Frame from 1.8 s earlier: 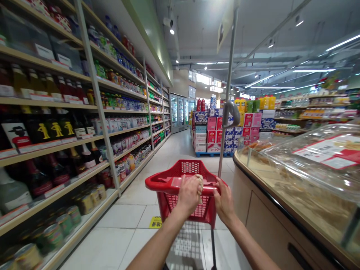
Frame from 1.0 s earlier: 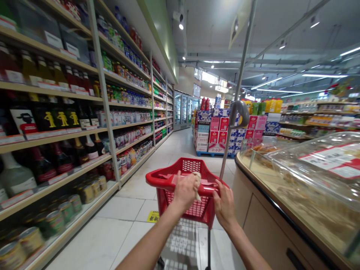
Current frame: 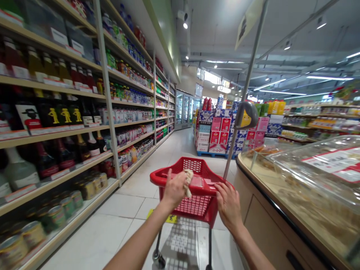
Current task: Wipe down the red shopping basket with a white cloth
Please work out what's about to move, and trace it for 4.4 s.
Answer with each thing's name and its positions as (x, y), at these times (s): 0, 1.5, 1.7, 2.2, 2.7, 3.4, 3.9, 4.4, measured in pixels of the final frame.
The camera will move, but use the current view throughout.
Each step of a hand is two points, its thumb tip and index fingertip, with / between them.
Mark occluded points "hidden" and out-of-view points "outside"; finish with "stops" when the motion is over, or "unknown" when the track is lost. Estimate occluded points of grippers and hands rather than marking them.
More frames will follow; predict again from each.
red shopping cart with bear flag: (190, 190) (189, 190) (191, 190) (190, 190) (189, 189) (191, 190) (185, 192) (183, 203)
white cloth: (187, 180) (209, 186) (185, 177) (197, 183) (202, 185) (207, 192) (214, 198) (195, 197)
left hand: (186, 182)/(190, 176) (199, 186)/(205, 182) (186, 180)/(190, 175) (191, 184)/(196, 179) (193, 186)/(199, 181) (202, 195)/(206, 190) (203, 203)/(209, 197) (198, 203)/(201, 197)
right hand: (218, 193)/(214, 186) (218, 193)/(213, 186) (219, 193)/(215, 186) (218, 192)/(215, 186) (220, 191)/(216, 187) (219, 186)/(214, 181) (230, 197)/(223, 190) (247, 202)/(241, 197)

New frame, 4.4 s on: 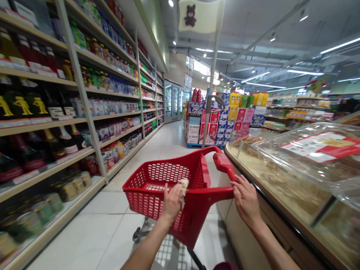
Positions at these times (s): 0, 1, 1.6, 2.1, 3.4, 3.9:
red shopping cart with bear flag: (172, 195) (175, 199) (176, 198) (178, 196) stops
white cloth: (183, 188) (149, 198) (151, 199) (149, 197) (190, 196) (182, 198)
left hand: (186, 194)/(190, 187) (146, 207)/(151, 199) (149, 206)/(153, 197) (152, 203)/(155, 195) (180, 203)/(185, 196) (172, 205)/(179, 197)
right hand: (232, 188)/(227, 184) (208, 201)/(204, 192) (211, 201)/(206, 191) (213, 200)/(208, 191) (216, 203)/(210, 194) (219, 204)/(211, 193)

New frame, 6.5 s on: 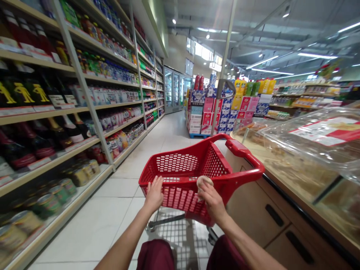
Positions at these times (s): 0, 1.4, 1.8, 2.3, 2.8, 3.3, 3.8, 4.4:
white cloth: (204, 182) (180, 205) (186, 204) (197, 190) (209, 175) (224, 168) (242, 163) (230, 165)
left hand: (157, 194)/(164, 180) (154, 195)/(163, 181) (162, 196)/(170, 181) (172, 197)/(182, 181) (184, 196)/(194, 180) (188, 192)/(193, 177) (188, 192)/(195, 178) (192, 193)/(197, 177)
right hand: (202, 204)/(198, 203) (173, 211)/(172, 212) (182, 211)/(180, 209) (199, 207)/(194, 202) (211, 180)/(206, 176) (229, 177)/(223, 171) (241, 169)/(235, 165) (234, 172)/(228, 169)

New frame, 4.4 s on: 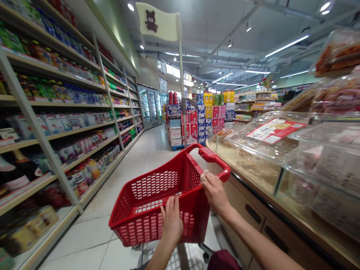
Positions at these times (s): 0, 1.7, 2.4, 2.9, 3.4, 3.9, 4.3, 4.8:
red shopping cart with bear flag: (164, 201) (160, 202) (157, 207) (157, 204) (160, 199) (162, 201) stops
white cloth: (204, 177) (187, 195) (196, 188) (197, 185) (193, 189) (192, 190) (207, 184) (194, 191)
right hand: (209, 184)/(203, 181) (189, 200)/(186, 188) (202, 190)/(193, 185) (199, 191)/(194, 185) (197, 191)/(194, 185) (194, 197)/(187, 184) (211, 181)/(207, 169) (207, 186)/(203, 179)

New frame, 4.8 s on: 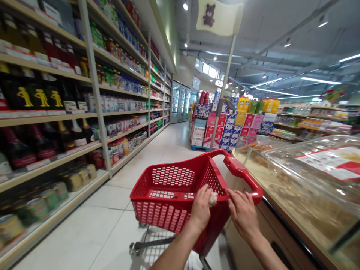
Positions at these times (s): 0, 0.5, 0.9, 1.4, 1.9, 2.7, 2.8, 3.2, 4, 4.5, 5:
white cloth: (213, 199) (189, 197) (169, 198) (166, 197) (137, 192) (140, 193) (139, 194) (142, 193) (149, 192) (175, 193) (207, 203)
left hand: (201, 196)/(207, 186) (198, 206)/(202, 196) (166, 205)/(175, 193) (160, 206)/(170, 195) (144, 203)/(152, 191) (142, 204)/(149, 190) (140, 204)/(146, 189) (144, 204)/(151, 188) (152, 204)/(157, 189) (168, 207)/(176, 190) (203, 204)/(204, 189)
right hand: (230, 200)/(226, 189) (229, 201)/(226, 192) (227, 204)/(224, 194) (227, 205)/(224, 195) (227, 203)/(224, 194) (228, 202)/(224, 194) (228, 202)/(224, 195) (228, 201)/(224, 194) (231, 199)/(227, 193) (231, 199)/(228, 193) (205, 205)/(210, 190)

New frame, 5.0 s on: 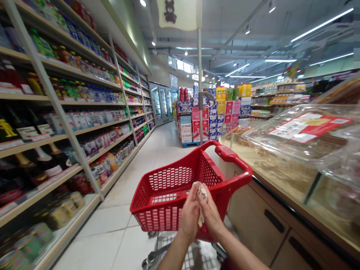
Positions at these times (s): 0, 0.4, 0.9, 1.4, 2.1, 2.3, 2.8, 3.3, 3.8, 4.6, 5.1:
red shopping cart with bear flag: (180, 195) (178, 197) (178, 197) (181, 194) (184, 195) (184, 195) (183, 198) (183, 199) (184, 205) (186, 199) (191, 195)
white cloth: (201, 197) (228, 181) (243, 173) (243, 169) (215, 181) (243, 170) (231, 180) (237, 172) (239, 172) (217, 174) (200, 195)
left hand: (197, 199)/(196, 184) (171, 203)/(169, 196) (172, 203)/(171, 197) (174, 203)/(173, 198) (181, 200)/(180, 202) (182, 201)/(180, 204) (181, 202)/(181, 204) (180, 204)/(181, 206) (175, 211)/(174, 211) (180, 220)/(178, 213) (181, 223)/(180, 218)
right hand: (200, 199)/(202, 184) (226, 181)/(220, 175) (244, 176)/(237, 169) (239, 177)/(231, 171) (220, 187)/(215, 183) (237, 172)/(234, 169) (234, 176)/(229, 172) (243, 180)/(235, 171) (236, 181)/(230, 174) (214, 186)/(208, 181) (204, 207)/(198, 200)

